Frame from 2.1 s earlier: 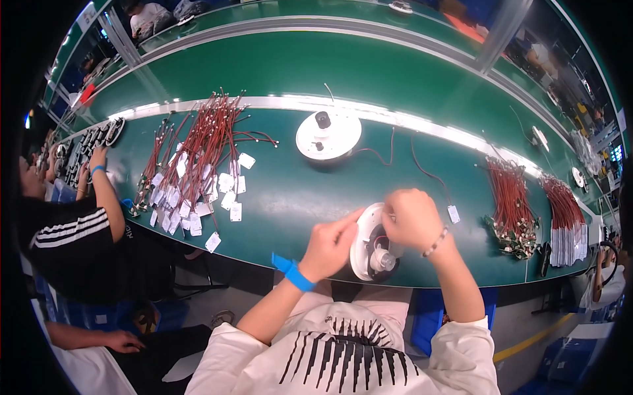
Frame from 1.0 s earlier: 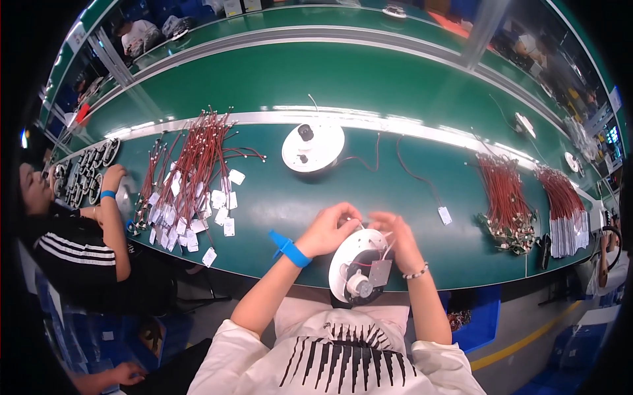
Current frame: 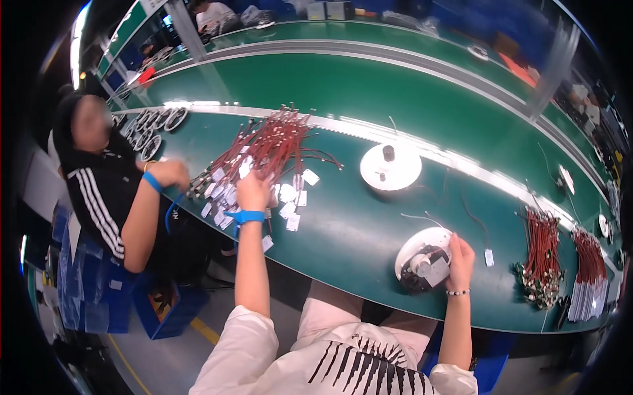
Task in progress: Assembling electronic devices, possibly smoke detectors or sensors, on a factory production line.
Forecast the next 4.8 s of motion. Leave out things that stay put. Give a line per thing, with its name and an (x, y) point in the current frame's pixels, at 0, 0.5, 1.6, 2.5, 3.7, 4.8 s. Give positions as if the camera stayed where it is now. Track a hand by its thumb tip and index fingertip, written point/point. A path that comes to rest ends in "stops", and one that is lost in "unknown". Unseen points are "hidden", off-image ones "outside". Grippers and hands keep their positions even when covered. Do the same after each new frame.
red wire with white square board: (259, 176) (213, 133) (339, 245) (348, 237) (318, 242) (414, 255)
red wire with small green board: hidden hidden hidden hidden (514, 272) (381, 349)
left hand: (267, 180)/(259, 176) (212, 115)/(211, 112) (338, 197)/(346, 196) (349, 193)/(355, 191) (314, 232)/(324, 231) (406, 264)/(408, 273)
right hand: (452, 234)/(442, 238) (462, 230)/(460, 231) (495, 226)/(500, 228) (552, 254)/(552, 252) (510, 272)/(519, 272) (403, 350)/(399, 349)

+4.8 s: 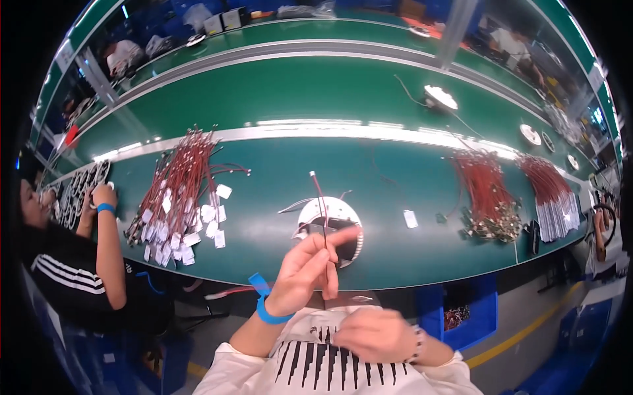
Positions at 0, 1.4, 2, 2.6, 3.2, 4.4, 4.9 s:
round white device with black motor assembly: (330, 225) (323, 236) (329, 241) (339, 238) (341, 237) (348, 235) (351, 235)
red wire with white square board: (325, 237) (340, 226) (349, 217) (351, 221) (350, 221) (360, 213) (357, 209)
red wire with small green board: (331, 338) (337, 225) (344, 215) (347, 221) (347, 220) (356, 212) (402, 241)
left hand: (319, 249)/(327, 256) (315, 192)/(327, 194) (312, 201)/(318, 222) (330, 203)/(319, 227) (336, 202)/(322, 223) (337, 199)/(332, 224) (335, 199)/(334, 224)
right hand: (356, 332)/(349, 333) (349, 233)/(345, 224) (353, 218)/(351, 215) (354, 225)/(359, 223) (355, 224)/(360, 224) (356, 215)/(364, 214) (354, 205)/(360, 213)

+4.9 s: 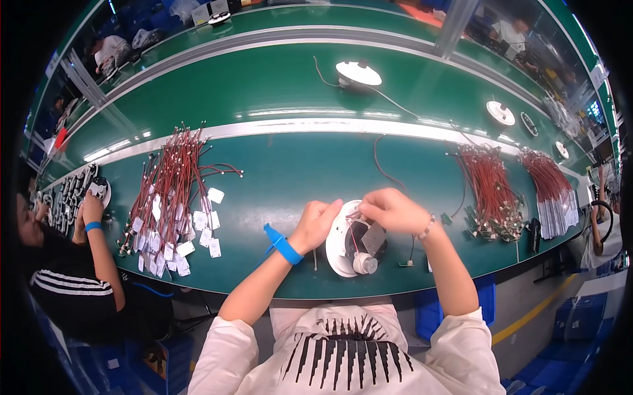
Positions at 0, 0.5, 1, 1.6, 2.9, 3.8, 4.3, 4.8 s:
red wire with white square board: (363, 212) (360, 216) (416, 239) (363, 211) (414, 234) (312, 199) (316, 195) hidden
red wire with small green board: (410, 247) (404, 255) hidden hidden hidden (307, 197) (311, 193) hidden
left hand: (339, 202)/(338, 227) (338, 202)/(335, 228) (338, 203)/(331, 228) (339, 201)/(333, 222) (345, 215)/(351, 211) (271, 187)/(274, 185) (288, 181)/(305, 148) (345, 198)/(339, 210)
right hand: (361, 209)/(366, 217) (354, 217)/(360, 216) (355, 230)/(358, 227) (357, 212)/(366, 211) (362, 216)/(359, 212) (362, 203)/(353, 205) (367, 186)/(361, 198) (389, 209)/(391, 209)

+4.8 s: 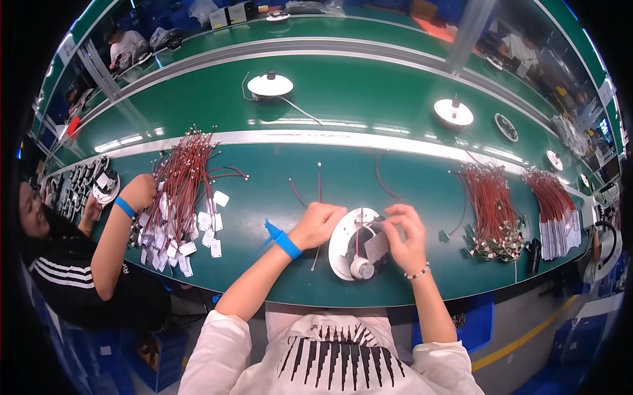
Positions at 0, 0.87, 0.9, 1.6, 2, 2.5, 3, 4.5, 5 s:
round white device with black motor assembly: (358, 245) (168, 145) (167, 138) (157, 158) stops
round white device with black motor assembly: (270, 87) (270, 87) (270, 87) (242, 82) (249, 63) (345, 223) (358, 252) (342, 249) (355, 263)
left hand: (344, 210)/(338, 221) (189, 146)/(180, 146) (182, 147)/(172, 146) (229, 99)/(231, 96) (235, 85)/(229, 80) (318, 228)/(316, 218) (345, 242)/(350, 230) (356, 276)/(356, 276) (341, 228)/(343, 223)
right hand: (387, 223)/(389, 223) (375, 282)/(379, 266) (376, 281)/(380, 266) (374, 281)/(376, 271) (369, 285)/(370, 278) (362, 272)/(392, 229) (333, 287)/(353, 219) (359, 271)/(352, 263) (367, 235)/(372, 231)

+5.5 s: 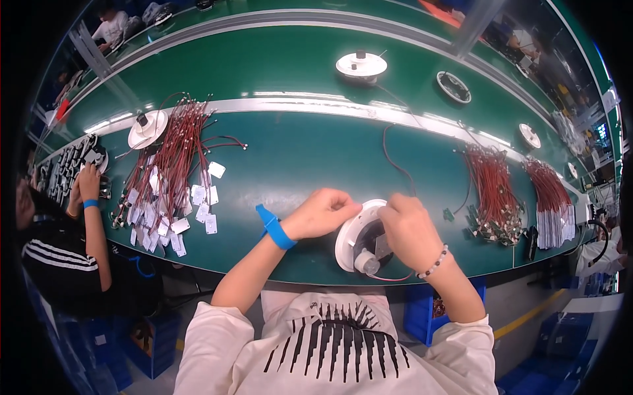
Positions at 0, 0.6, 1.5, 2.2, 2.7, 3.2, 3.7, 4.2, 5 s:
round white device with black motor assembly: (366, 239) (367, 235) (373, 235) (372, 234) (369, 235) (400, 234) stops
red wire with white square board: hidden hidden hidden (208, 148) (144, 85) (120, 103) (218, 106) (279, 131) (413, 178)
red wire with small green board: (468, 190) (468, 190) (468, 190) (468, 190) (468, 190) (468, 190) (469, 189) (472, 185) (431, 173)
left hand: (359, 207)/(351, 219) (358, 202)/(355, 215) (329, 180)/(329, 185) (212, 140)/(207, 137) (129, 93)/(133, 95) (123, 107)/(144, 94) (211, 121)/(230, 132) (273, 138)/(289, 157) (407, 188)/(403, 211)
right hand: (388, 221)/(384, 217) (382, 214)/(376, 208) (397, 193)/(371, 202) (389, 201)/(388, 204) (390, 201)/(387, 196) (486, 212)/(486, 208) (456, 193)/(469, 198) (469, 212)/(474, 203) (412, 223)/(426, 193)

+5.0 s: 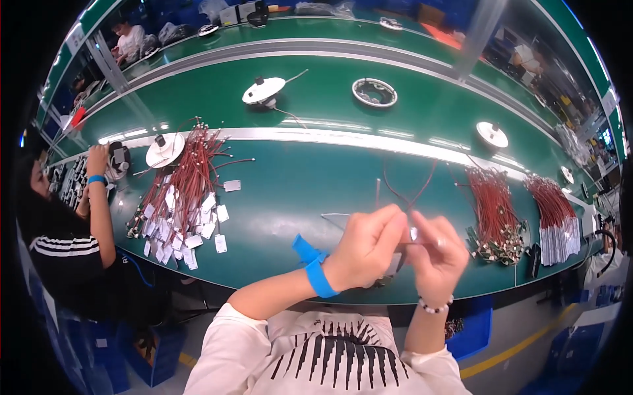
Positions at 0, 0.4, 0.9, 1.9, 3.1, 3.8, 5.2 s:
round white device with black motor assembly: (390, 265) (390, 265) (390, 265) (390, 265) (390, 265) (390, 265) (376, 253)
round white device with black motor assembly: (263, 93) (263, 93) (263, 93) (231, 94) (260, 159) stops
round white device with black motor assembly: (492, 135) (492, 135) (492, 135) (492, 135) (492, 135) (436, 106) (310, 153)
red wire with white square board: (404, 202) (404, 223) (386, 245) (504, 266) (494, 290) (482, 295) (403, 233)
red wire with small green board: (417, 197) (411, 230) (390, 262) (501, 267) (501, 289) (493, 294) (406, 236)
left hand: (397, 212)/(395, 233) (391, 244)/(388, 244) (378, 282)/(376, 271) (243, 114)/(238, 90) (423, 118)/(427, 106) (399, 127)/(403, 118) (363, 231)/(373, 211)
right hand: (403, 244)/(415, 216) (403, 235)/(407, 200) (372, 275)/(382, 252) (517, 271)/(514, 270) (502, 295)/(498, 295) (485, 300)/(484, 296) (412, 239)/(413, 238)

